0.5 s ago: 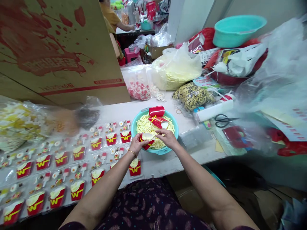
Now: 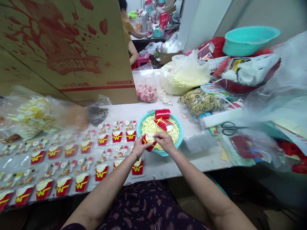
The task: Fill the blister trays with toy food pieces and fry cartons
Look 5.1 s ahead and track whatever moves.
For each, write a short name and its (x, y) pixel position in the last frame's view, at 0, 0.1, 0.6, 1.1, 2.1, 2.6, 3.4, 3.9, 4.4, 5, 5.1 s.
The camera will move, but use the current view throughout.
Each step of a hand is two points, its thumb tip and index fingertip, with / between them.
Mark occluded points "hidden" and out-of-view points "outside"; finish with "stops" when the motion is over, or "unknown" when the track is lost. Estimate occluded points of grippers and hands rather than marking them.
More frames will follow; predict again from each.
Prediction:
red fry carton: (149, 142) (148, 144) (122, 149) (27, 172) (16, 160) (14, 160) hidden hidden hidden hidden hidden
red fry carton: (163, 114) (163, 114) (163, 114) (163, 114) (163, 114) (163, 114) (163, 114) (161, 112) (168, 134) (153, 155) (150, 156)
left hand: (152, 144)/(148, 136) (151, 144)/(148, 137) (124, 148)/(124, 143) (30, 170)/(32, 163) (23, 170)/(22, 164) (15, 169)/(18, 164) (128, 149)/(131, 145) (143, 141)/(144, 133) (163, 138)/(171, 128) (153, 167)/(161, 145) (150, 167)/(156, 146)
right hand: (157, 137)/(155, 137) (155, 141)/(150, 141) (123, 143)/(119, 145) (22, 169)/(25, 172) (23, 163)/(22, 162) (30, 164)/(30, 165) (169, 126)/(169, 126) (167, 113)/(166, 114) (181, 137)/(176, 135) (165, 153)/(158, 152) (161, 153)/(155, 152)

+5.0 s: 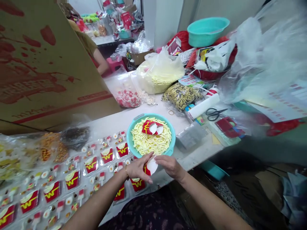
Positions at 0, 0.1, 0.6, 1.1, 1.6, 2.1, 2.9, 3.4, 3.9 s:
red fry carton: (150, 166) (147, 169) (128, 164) (134, 153) (144, 146) (145, 146) (144, 147) (145, 151) (141, 150)
left hand: (153, 181)/(156, 152) (150, 183)/(151, 156) (133, 172)/(127, 154) (138, 159)/(132, 145) (146, 151)/(141, 139) (148, 150)/(144, 139) (149, 152)/(141, 141) (148, 151)/(144, 144) (142, 151)/(139, 143)
right hand: (162, 162)/(155, 163) (158, 163)/(151, 164) (145, 152)/(142, 142) (155, 144)/(149, 138) (146, 144)/(145, 138) (147, 146)/(145, 146) (151, 146)/(145, 141) (149, 148)/(143, 148) (157, 146)/(156, 148)

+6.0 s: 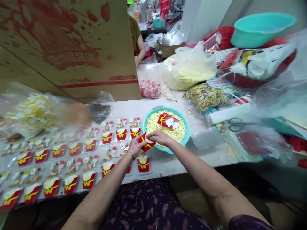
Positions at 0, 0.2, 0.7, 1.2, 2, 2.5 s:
red fry carton: (147, 142) (133, 148) (72, 171) (32, 196) (5, 164) (1, 164)
left hand: (148, 142)/(146, 135) (134, 147)/(133, 140) (75, 169)/(77, 161) (33, 196)/(31, 188) (10, 174)/(9, 168) (5, 172)/(5, 167)
right hand: (151, 139)/(146, 140) (136, 143)/(132, 143) (70, 169)/(74, 171) (28, 191)/(33, 191) (2, 161)/(6, 162) (3, 164)/(5, 165)

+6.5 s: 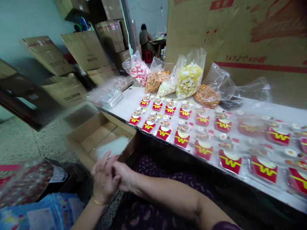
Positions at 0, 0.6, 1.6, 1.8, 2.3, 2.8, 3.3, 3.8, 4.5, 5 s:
clear blister tray of toy food: (137, 117) (137, 117) (137, 115) (132, 115) (134, 112) (185, 109) (181, 108) stops
clear blister tray of toy food: (151, 123) (151, 123) (151, 123) (151, 123) (157, 120) (203, 117) (202, 120) stops
clear blister tray of toy food: (166, 128) (164, 127) (226, 138) stops
left hand: (117, 174)/(113, 155) (138, 130)/(133, 123) (139, 121)/(132, 112) (135, 121)/(128, 113) (136, 118)/(129, 108) (183, 115)/(180, 100) (140, 120)/(135, 113) (117, 146)/(115, 139) (119, 150)/(120, 142) (122, 148)/(123, 144)
right hand: (103, 162)/(94, 167) (163, 139)/(162, 140) (212, 141)/(213, 143) (159, 137)/(159, 134) (157, 133)/(157, 135) (203, 128)/(201, 130) (185, 141)/(182, 139) (158, 152)/(156, 150) (159, 157)/(157, 156) (162, 162)/(160, 161)

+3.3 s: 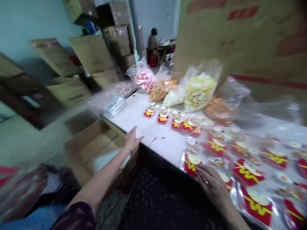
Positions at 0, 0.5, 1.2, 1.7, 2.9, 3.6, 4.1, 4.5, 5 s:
clear blister tray of toy food: (193, 160) (193, 160) (193, 160) (193, 160) (193, 160) (192, 157) (180, 158) (178, 158) (167, 173)
stack of clear plastic sleeves: (109, 161) (111, 161) (112, 164) (114, 161) (130, 122) (133, 125) stops
single clear plastic sleeve: hidden hidden hidden hidden hidden hidden (148, 136) (136, 141) (136, 144)
left hand: (143, 136)/(138, 126) (115, 160)/(114, 152) (118, 164)/(119, 154) (121, 161)/(122, 157) (135, 124)/(141, 123) (143, 127)/(143, 129) (157, 144)/(156, 146) (152, 142)/(152, 143) (155, 143)/(156, 144)
right hand: (199, 173)/(194, 168) (165, 186)/(161, 181) (165, 188)/(162, 185) (168, 193)/(165, 190) (164, 196)/(160, 195) (188, 172)/(188, 174) (183, 166)/(176, 147) (183, 157)/(179, 141) (175, 151)/(171, 145)

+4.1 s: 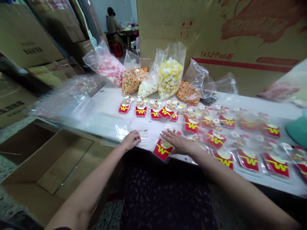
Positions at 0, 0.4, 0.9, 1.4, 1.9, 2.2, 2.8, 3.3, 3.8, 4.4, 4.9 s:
clear blister tray of toy food: (166, 146) (163, 146) (157, 163) (157, 145) (160, 142) (161, 139) (165, 136) (162, 140) (160, 141) (156, 143) (155, 145)
single clear plastic sleeve: (129, 134) (116, 143) (117, 147) (123, 170) (126, 157) (126, 143) (129, 137) (127, 143) (125, 142) (124, 138) (127, 138)
left hand: (140, 139)/(140, 141) (135, 139)/(135, 139) (138, 139)/(139, 139) (138, 154)/(139, 157) (133, 153)/(134, 155) (128, 142)/(129, 142) (141, 136)/(141, 138) (140, 139)/(141, 140) (142, 138)/(143, 140) (140, 131)/(139, 133) (138, 134)/(143, 130)
right hand: (169, 151)/(159, 136) (168, 144)/(161, 130) (159, 140)/(155, 136) (157, 129)/(153, 125) (158, 137)/(154, 130) (159, 153)/(163, 133) (170, 151)/(168, 132) (169, 154)/(166, 133) (166, 156)/(162, 134) (164, 157)/(158, 137) (166, 157)/(155, 138)

